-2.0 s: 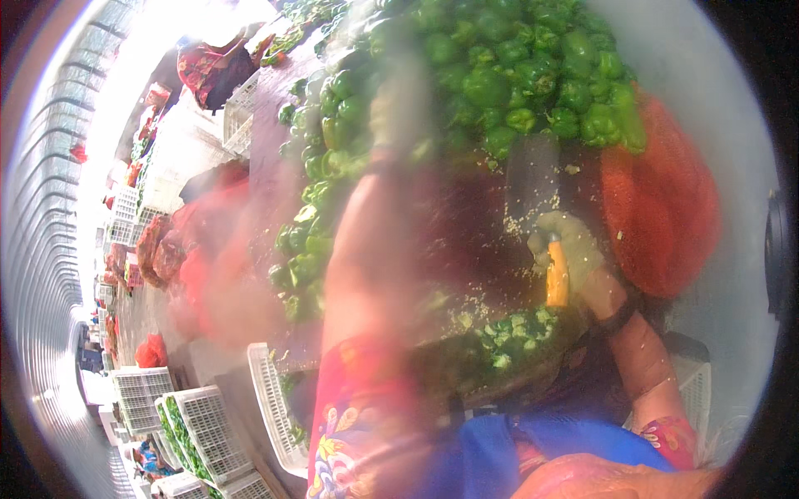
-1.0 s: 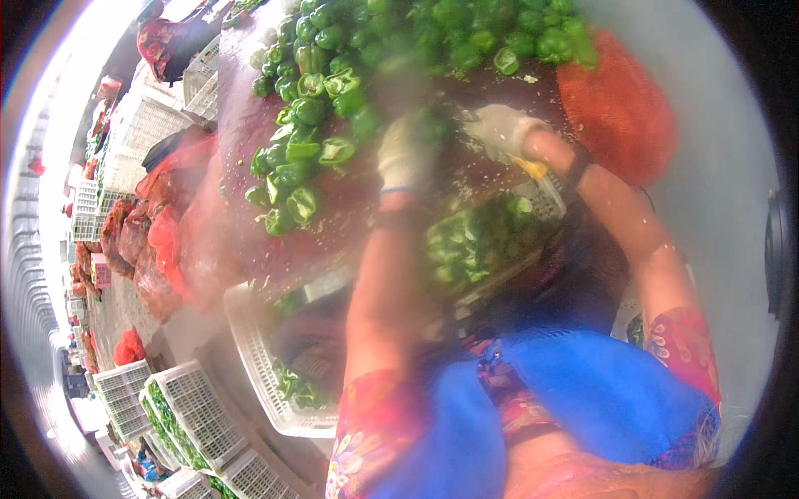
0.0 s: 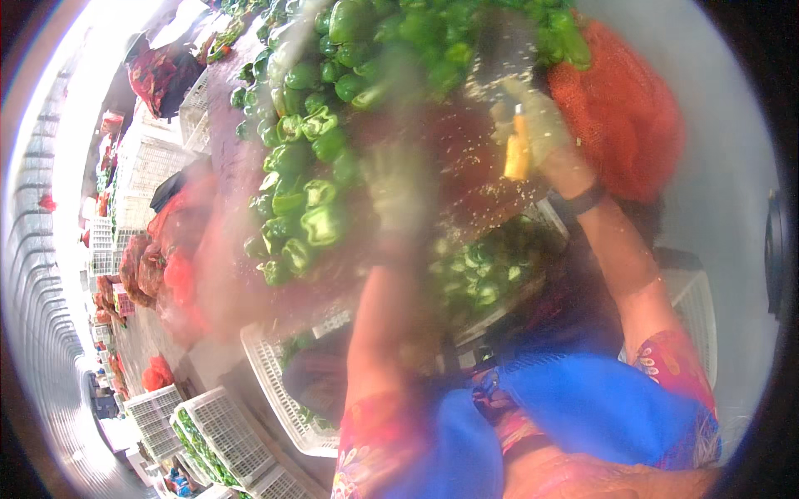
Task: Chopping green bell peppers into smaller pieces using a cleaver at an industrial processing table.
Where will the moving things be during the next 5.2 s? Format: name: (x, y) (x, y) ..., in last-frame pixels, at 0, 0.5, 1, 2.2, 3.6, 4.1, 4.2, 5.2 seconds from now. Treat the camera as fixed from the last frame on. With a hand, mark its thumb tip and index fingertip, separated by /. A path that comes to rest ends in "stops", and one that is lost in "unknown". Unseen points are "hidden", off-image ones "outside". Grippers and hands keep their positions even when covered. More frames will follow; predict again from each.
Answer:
cleaver with yellow handle: (509, 85) (547, 81) (479, 139) (464, 182) (488, 104) (489, 105) (494, 100) (469, 180)
left hand: (428, 169)/(418, 145) (465, 84)/(445, 57) (428, 176)/(409, 156) (433, 182)/(406, 165) (392, 160)/(381, 136) (377, 18)/(338, 10) (393, 23)/(353, 5) (423, 194)/(394, 180)
right hand: (510, 80)/(499, 102) (553, 96)/(545, 105) (482, 149)/(484, 158) (463, 181)/(468, 171) (491, 100)/(481, 111) (497, 108)/(490, 120) (497, 108)/(491, 120) (458, 184)/(461, 166)

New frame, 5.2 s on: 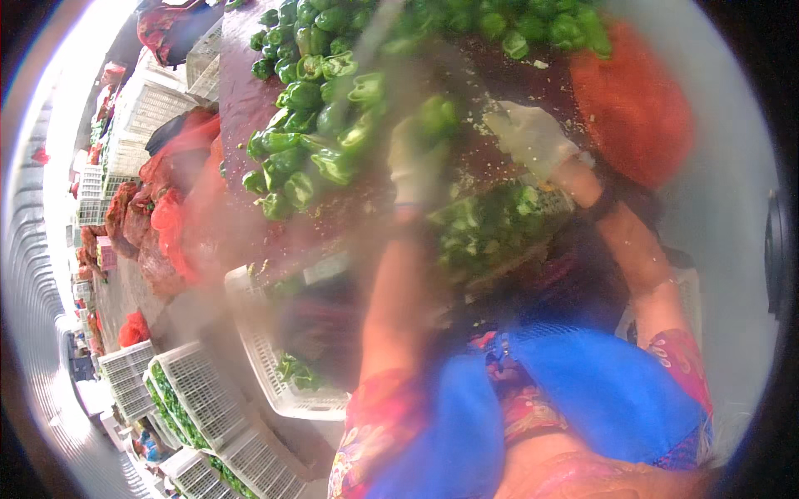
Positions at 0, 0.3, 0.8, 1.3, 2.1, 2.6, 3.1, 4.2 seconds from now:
cleaver with yellow handle: (497, 125) (479, 130) (474, 127) (531, 75) (486, 107) (475, 135) (463, 130) (646, 93)
green bell pepper: hidden hidden hidden hidden (429, 130) (437, 138) (421, 150) hidden
left hand: (446, 136)/(419, 118) (448, 137)/(421, 113) (465, 126)/(444, 98) (470, 59)/(460, 35) (445, 143)/(408, 127) (450, 146)/(420, 119) (449, 147)/(432, 128) (599, 91)/(559, 66)
right hand: (487, 124)/(489, 113) (482, 136)/(487, 142) (477, 139)/(480, 136) (524, 93)/(526, 93) (493, 115)/(496, 127) (467, 148)/(478, 141) (465, 137)/(462, 139) (645, 90)/(635, 93)

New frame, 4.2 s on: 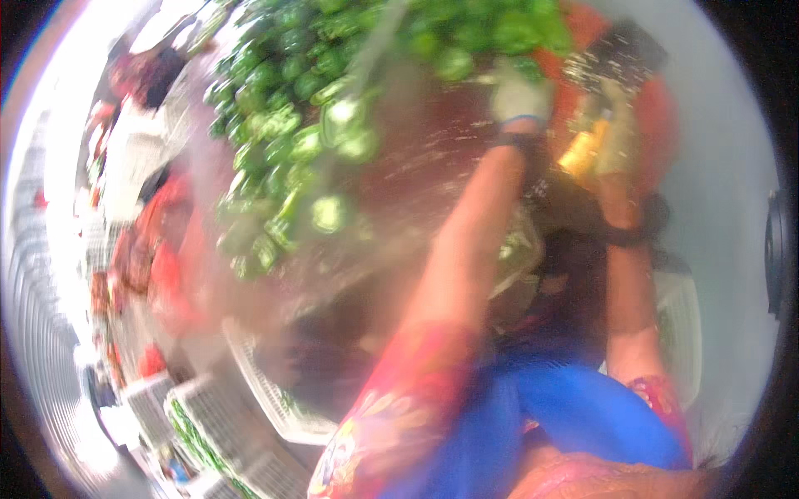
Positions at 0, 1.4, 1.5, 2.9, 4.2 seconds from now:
cleaver with yellow handle: (608, 85) (530, 84) (520, 86) (412, 145) (537, 74)
green bell pepper: (527, 69) (424, 114) (419, 128) hidden hidden
left hand: (552, 86)/(501, 63) (455, 125)/(424, 102) (442, 139)/(414, 117) (396, 175)/(370, 150) (431, 43)/(389, 46)
right hand: (606, 81)/(593, 88) (545, 91)/(531, 103) (528, 101)/(519, 110) (406, 150)/(415, 159) (529, 84)/(513, 100)

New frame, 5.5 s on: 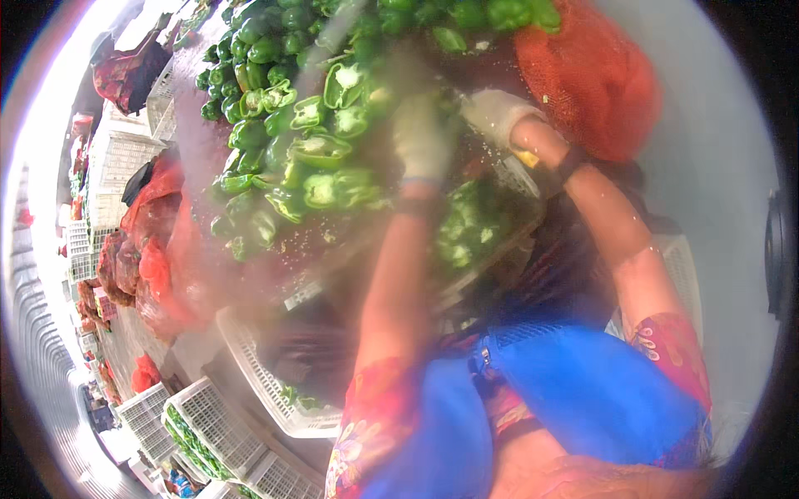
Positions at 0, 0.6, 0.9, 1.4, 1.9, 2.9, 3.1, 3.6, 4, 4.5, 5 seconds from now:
cleaver with yellow handle: (462, 106) (469, 80) (469, 84) (560, 33) (531, 40) (519, 44) (490, 87) (479, 122) (457, 112) (449, 108) (456, 100)
green bell pepper: hidden hidden hidden hidden hidden (442, 45) (430, 105) (431, 113) (426, 114) hidden hidden
left hand: (460, 111)/(433, 92) (387, 85)/(360, 72) (391, 30)/(364, 15) (381, 26)/(359, 10) (369, 45)/(353, 19) (435, 61)/(411, 38) (445, 115)/(416, 98) (459, 123)/(419, 102) (451, 123)/(425, 101) (432, 81)/(419, 76) (427, 121)/(406, 102)
right hand: (463, 110)/(476, 111) (464, 78)/(457, 93) (473, 85)/(466, 96) (557, 38)/(548, 45) (539, 45)/(529, 57) (521, 51)/(516, 64) (498, 78)/(496, 91) (472, 114)/(479, 120) (457, 121)/(466, 125) (447, 117)/(457, 111) (456, 97)/(458, 107)

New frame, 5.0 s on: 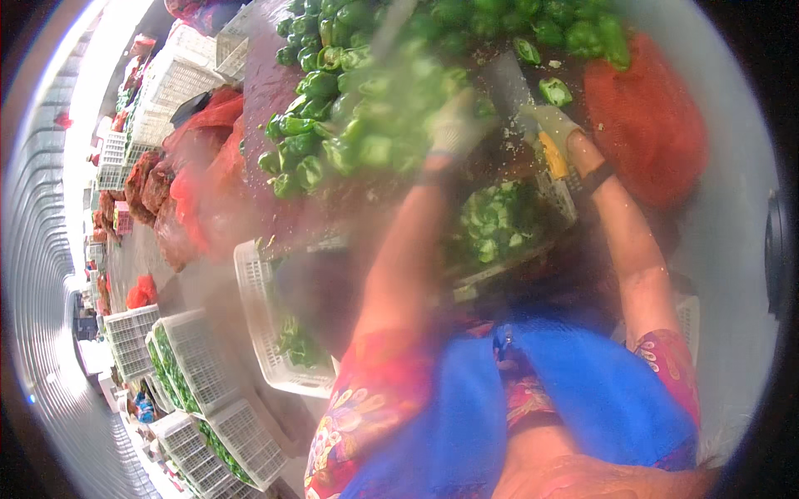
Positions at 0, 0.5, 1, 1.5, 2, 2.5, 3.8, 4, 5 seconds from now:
cleaver with yellow handle: (522, 106) (533, 84) (555, 57) (545, 78) (524, 154) (514, 138) (539, 78) (552, 76) (522, 135)
left hand: (492, 117)/(476, 95) (486, 97)/(462, 73) (470, 51)/(460, 37) (498, 102)/(483, 70) (495, 150)/(470, 124) (492, 147)/(478, 123) (460, 17)/(464, 8) (460, 14)/(452, 2) (485, 142)/(464, 120)
right hand: (522, 103)/(522, 113) (530, 81)/(524, 90) (558, 56)/(548, 69) (550, 84)/(548, 99) (526, 158)/(532, 157) (511, 143)/(522, 147) (546, 83)/(536, 92) (553, 84)/(545, 93) (520, 129)/(525, 131)

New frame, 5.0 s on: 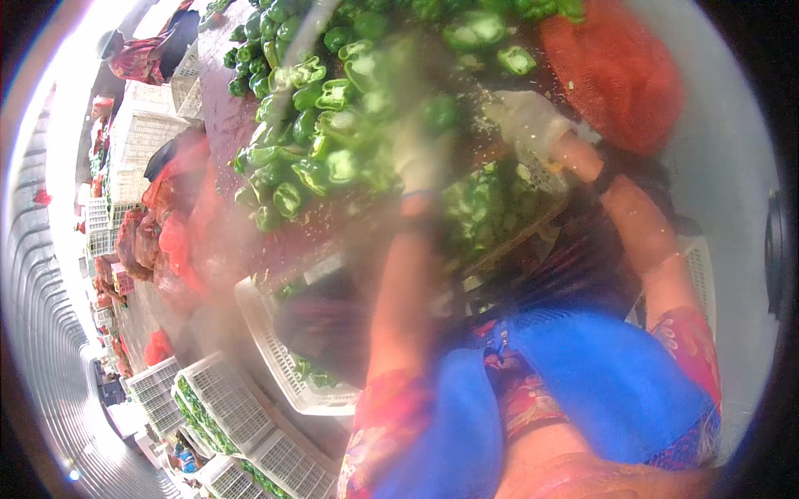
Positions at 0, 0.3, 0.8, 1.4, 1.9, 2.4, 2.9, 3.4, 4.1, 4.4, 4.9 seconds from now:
cleaver with yellow handle: (489, 112) (481, 116) (474, 100) (471, 65) (510, 39) (528, 40) (508, 82) (507, 143) (466, 122) (437, 95) (573, 25)
green bell pepper: (439, 115) (438, 120) (445, 117) (383, 77) hidden hidden hidden hidden hidden hidden hidden
green bell pepper: hidden hidden hidden hidden hidden hidden (446, 120) (449, 132) (445, 141) (398, 111) hidden
left hand: (453, 128)/(426, 111) (457, 129)/(431, 114) (469, 118)/(449, 109) (405, 69)/(400, 71) (358, 21)/(353, 18) (368, 19)/outside (458, 139)/(428, 112) (461, 147)/(434, 120) (466, 150)/(433, 125) (424, 105)/(390, 102) (537, 62)/(525, 37)
right hand: (486, 107)/(492, 108) (479, 114)/(488, 119) (482, 119)/(480, 115) (471, 82)/(470, 85) (517, 42)/(507, 47) (533, 45)/(521, 50) (513, 97)/(508, 100) (514, 147)/(517, 143) (477, 130)/(479, 125) (448, 113)/(449, 107) (575, 33)/(566, 40)

